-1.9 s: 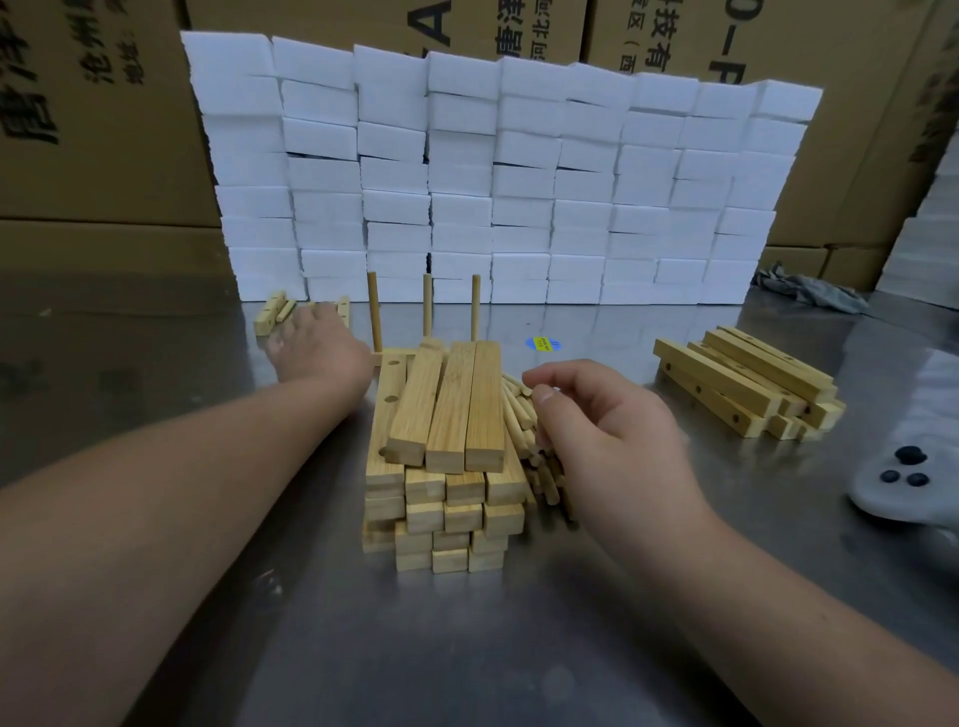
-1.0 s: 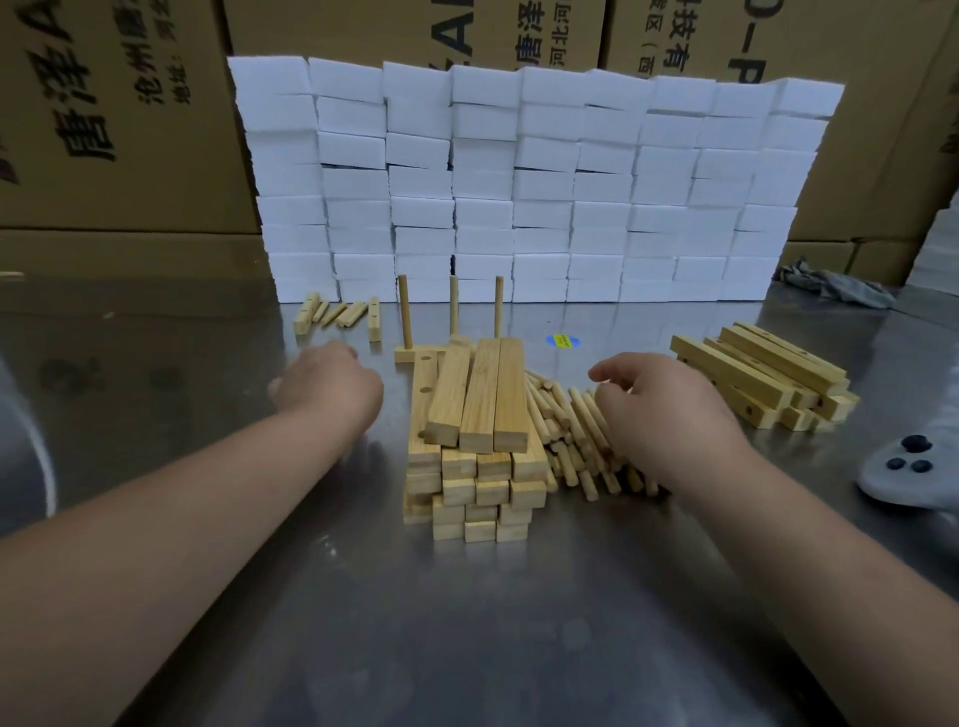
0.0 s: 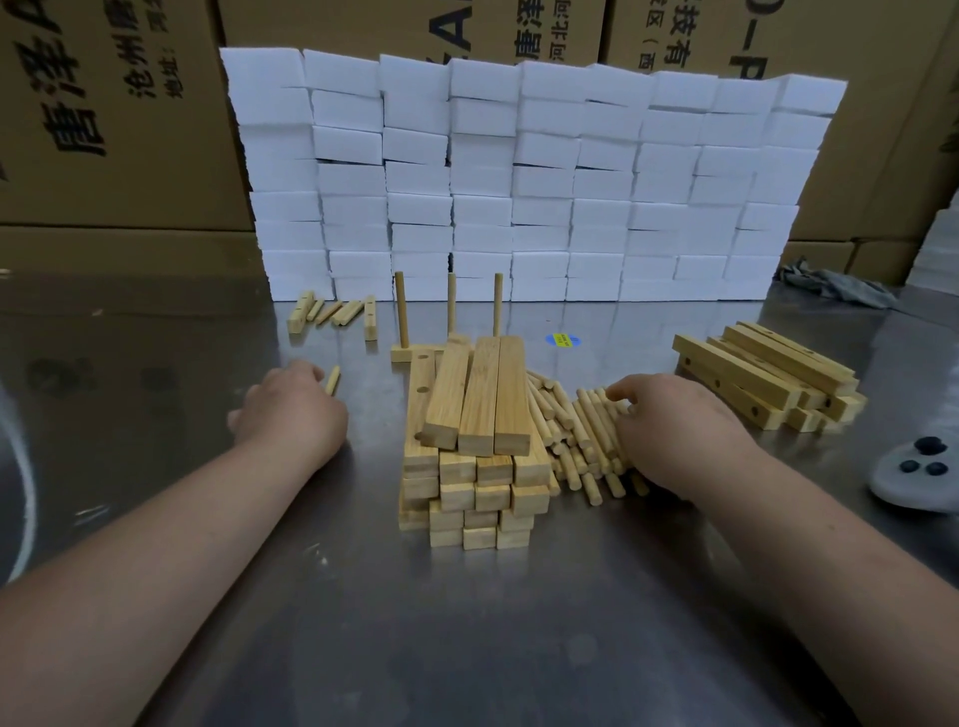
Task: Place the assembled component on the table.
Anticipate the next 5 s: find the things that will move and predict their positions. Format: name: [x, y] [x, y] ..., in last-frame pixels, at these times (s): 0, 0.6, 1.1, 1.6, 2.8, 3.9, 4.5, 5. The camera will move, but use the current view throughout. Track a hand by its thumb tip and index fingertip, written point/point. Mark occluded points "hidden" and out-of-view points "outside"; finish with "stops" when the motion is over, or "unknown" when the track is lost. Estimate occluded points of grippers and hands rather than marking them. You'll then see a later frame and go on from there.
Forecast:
wooden block with drilled holes: [447, 390] [447, 390] [441, 388] [434, 365] [484, 267] [456, 250] [485, 272] [482, 252]
round wooden dowel: [623, 423] [634, 407] [589, 332] [525, 376] [510, 353] [509, 386] [513, 399] [496, 398]
round wooden dowel: [333, 381] hidden hidden hidden hidden hidden hidden [305, 403]
left hand: [321, 396]/[311, 368] [430, 373]/[459, 348] [433, 378]/[459, 358] [437, 387]/[447, 349] [435, 289]/[449, 302] [423, 293]/[457, 321] [439, 301]/[462, 359] [447, 295]/[489, 329]
right hand: [637, 410]/[601, 375] [650, 323]/[643, 282] [634, 310]/[630, 306] [546, 383]/[528, 363] [541, 369]/[506, 339] [518, 392]/[487, 366] [503, 405]/[489, 376] [495, 401]/[472, 417]

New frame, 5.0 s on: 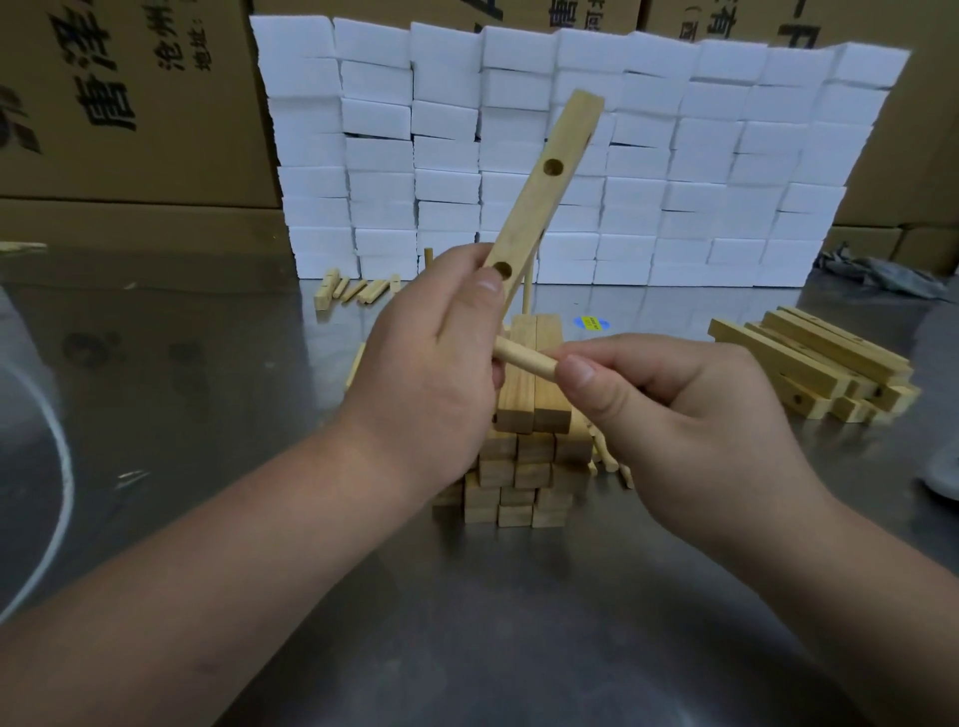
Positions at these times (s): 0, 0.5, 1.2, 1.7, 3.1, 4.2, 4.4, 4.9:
wooden block with drilled holes: [532, 219] [485, 221] [472, 263] [487, 271] [504, 263] [532, 257] [529, 257] [472, 272]
round wooden dowel: [551, 369] [581, 336] [543, 357] [540, 378] [541, 397] [564, 424] [565, 414] [512, 383]
round wooden dowel: hidden hidden [623, 383] [565, 305] [581, 308] [600, 314] [610, 315] [551, 304]
left hand: [499, 261]/[542, 298] [484, 266]/[500, 321] [458, 291]/[479, 339] [460, 293]/[507, 277] [465, 301]/[513, 285] [517, 291]/[555, 217] [505, 283]/[539, 219] [452, 282]/[479, 245]
right hand: [548, 372]/[528, 387] [675, 282]/[597, 305] [647, 376]/[639, 391] [628, 320]/[596, 285] [620, 326]/[582, 298] [624, 310]/[588, 346] [691, 278]/[607, 301] [654, 404]/[658, 433]

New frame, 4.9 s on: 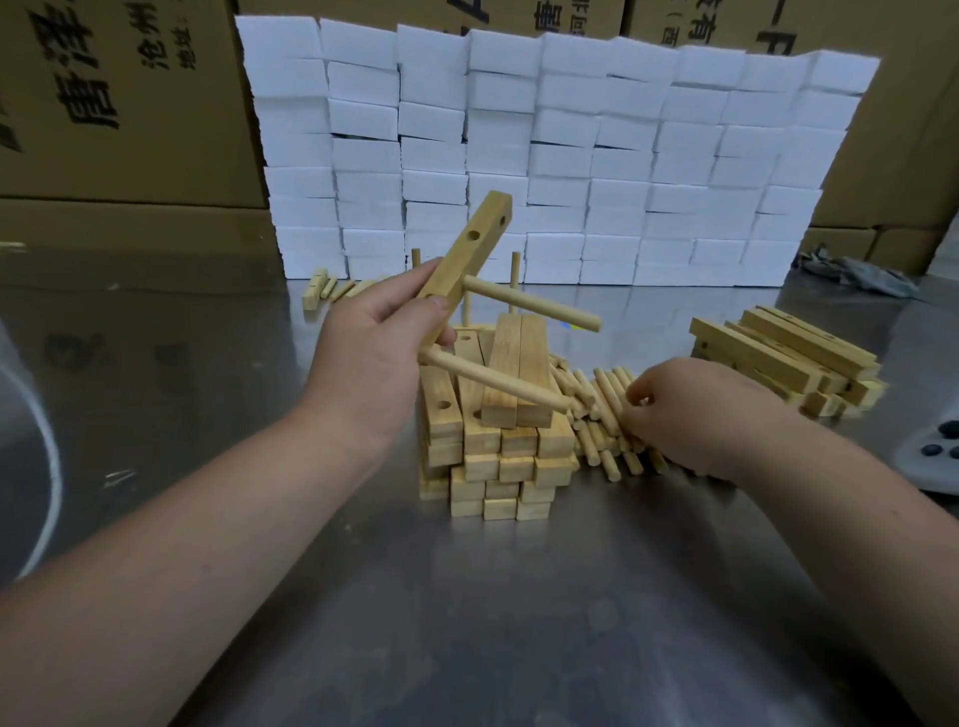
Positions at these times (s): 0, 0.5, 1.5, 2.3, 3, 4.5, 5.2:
wooden block with drilled holes: [457, 271] [470, 274] [491, 286] [494, 283] [495, 282] [494, 281] [469, 286]
round wooden dowel: [496, 379] [504, 392] [504, 415] [502, 416] [502, 417] [494, 433] [423, 288]
round wooden dowel: [533, 303] [543, 315] [557, 342] [562, 343] [563, 344] [560, 355] [527, 245]
round wooden dowel: hidden [631, 393] [595, 289] [605, 278] [604, 280] [611, 283] [607, 207]
left hand: [437, 281]/[463, 245] [446, 289]/[474, 249] [467, 304]/[500, 268] [467, 303]/[505, 265] [468, 301]/[506, 261] [485, 314]/[511, 265] [440, 279]/[450, 299]
right hand: [635, 400]/[640, 428] [635, 408]/[619, 400] [646, 307]/[601, 318] [632, 297]/[614, 317] [631, 302]/[617, 324] [639, 292]/[604, 325] [642, 306]/[632, 266]

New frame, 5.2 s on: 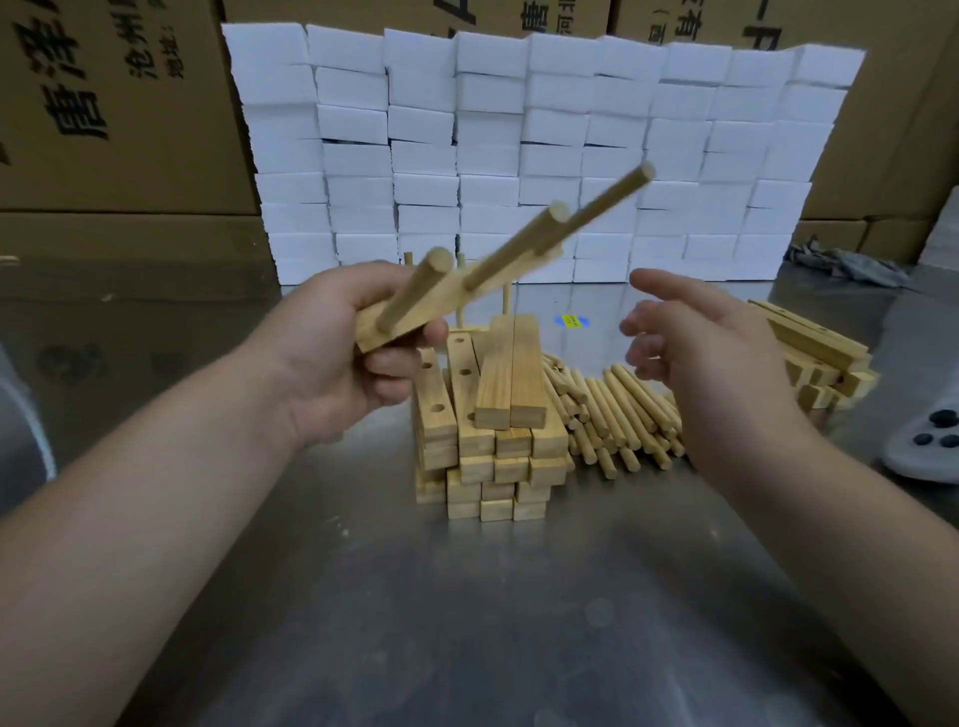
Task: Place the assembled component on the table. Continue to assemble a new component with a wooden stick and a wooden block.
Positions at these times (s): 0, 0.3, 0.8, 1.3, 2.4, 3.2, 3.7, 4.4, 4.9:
wooden block with drilled holes: [458, 289] [496, 325] [522, 290] [430, 238] [403, 344] [453, 343] [459, 337] stops
round wooden dowel: [414, 292] [367, 290] [416, 180] [327, 146] [382, 298] [404, 299] [411, 293] stops
round wooden dowel: [515, 247] [520, 277] [539, 200] [426, 142] [438, 300] [455, 298] [459, 295] stops
round wooden dowel: [593, 208] [662, 261] [666, 213] [516, 137] [485, 301] [505, 291] stops
left hand: [430, 284]/[440, 303] [429, 314]/[437, 337] [400, 244]/[430, 254] [344, 247]/[354, 235] [365, 340]/[351, 319] [400, 338]/[402, 346] [402, 331]/[399, 339] stops
right hand: [632, 304]/[620, 265] [562, 340]/[570, 287] [583, 317]/[583, 300] [626, 292]/[617, 282] [602, 326]/[583, 325] [591, 330]/[569, 338] [585, 335]/[562, 345] [579, 336]/[556, 349] [579, 338]/[556, 356]

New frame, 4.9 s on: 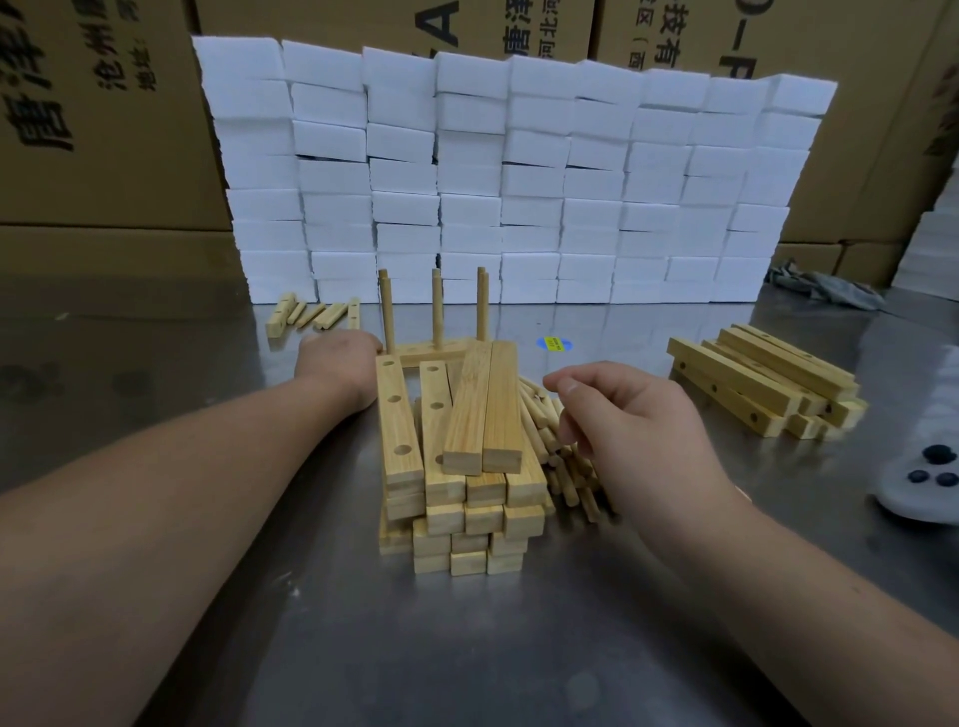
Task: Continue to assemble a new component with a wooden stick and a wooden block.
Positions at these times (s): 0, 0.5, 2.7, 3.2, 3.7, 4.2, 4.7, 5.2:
round wooden dowel: [388, 315] [389, 311] [362, 292] stops
round wooden dowel: [437, 313] [439, 310] [420, 301] stops
wooden block with drilled holes: [779, 363] [779, 363] [732, 320] [576, 299] [430, 283] [360, 271] [407, 265] [459, 291]
round wooden dowel: hidden hidden hidden hidden hidden [628, 424] [627, 348] [565, 331]
left hand: [373, 349]/[377, 367] [369, 347]/[369, 357] [398, 352]/[406, 332] [368, 327]/[386, 303] [436, 268]/[464, 250] [347, 309]/[369, 237] [386, 291]/[389, 254] [399, 295]/[442, 274]
right hand: [559, 370]/[534, 390] [559, 371]/[533, 393] [723, 355]/[724, 361] [583, 326]/[604, 284] [522, 366]/[493, 335] [627, 427]/[638, 449] [638, 349]/[620, 330] [592, 340]/[558, 308]

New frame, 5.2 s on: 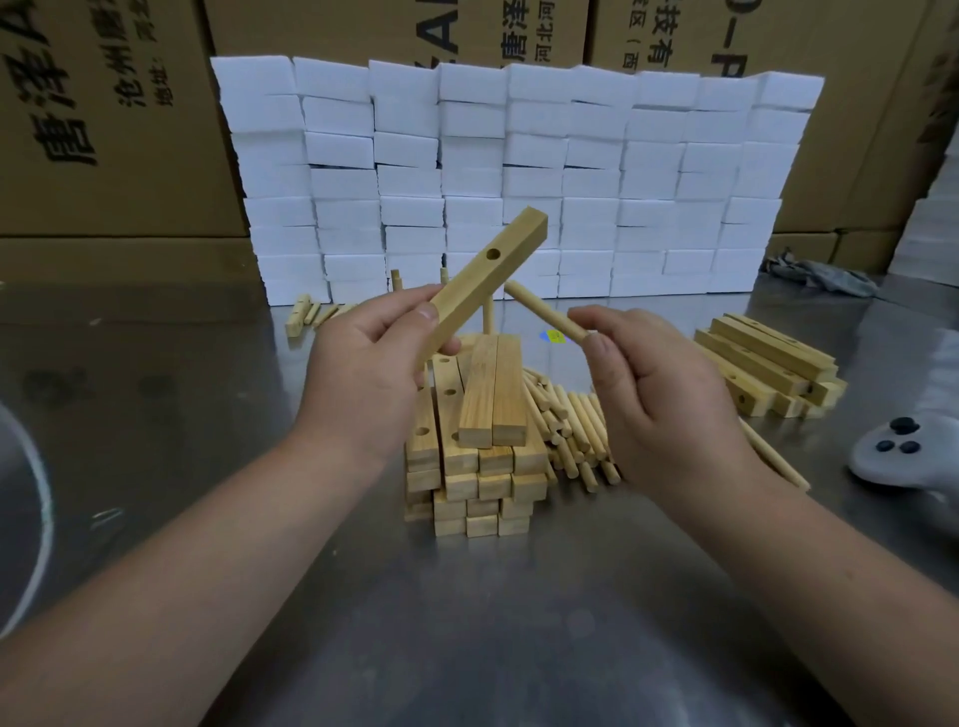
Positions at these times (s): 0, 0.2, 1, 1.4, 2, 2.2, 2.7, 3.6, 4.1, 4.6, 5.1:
wooden block with drilled holes: [469, 291] [473, 292] [488, 299] [440, 254] [488, 259] [486, 266] [480, 258] [483, 258] [485, 247] [450, 240] [403, 259]
round wooden dowel: [560, 322] [562, 323] [597, 307] [513, 368] [521, 376] [519, 378] [518, 376] [520, 385] [518, 384] [533, 356] [493, 335]
left hand: [416, 295]/[453, 275] [419, 295]/[455, 268] [459, 324]/[467, 282] [409, 291]/[444, 281] [426, 278]/[478, 331] [421, 279]/[464, 324] [415, 276]/[452, 323] [436, 276]/[482, 347] [447, 284]/[453, 349] [433, 307]/[449, 343] [393, 313]/[416, 342]
right hand: [582, 329]/[555, 302] [580, 335]/[557, 303] [616, 315]/[591, 297] [537, 373]/[511, 352] [547, 369]/[507, 356] [547, 368]/[507, 359] [541, 370]/[509, 357] [518, 386]/[503, 365] [523, 375]/[504, 408] [635, 287]/[590, 264] [725, 391]/[738, 412]

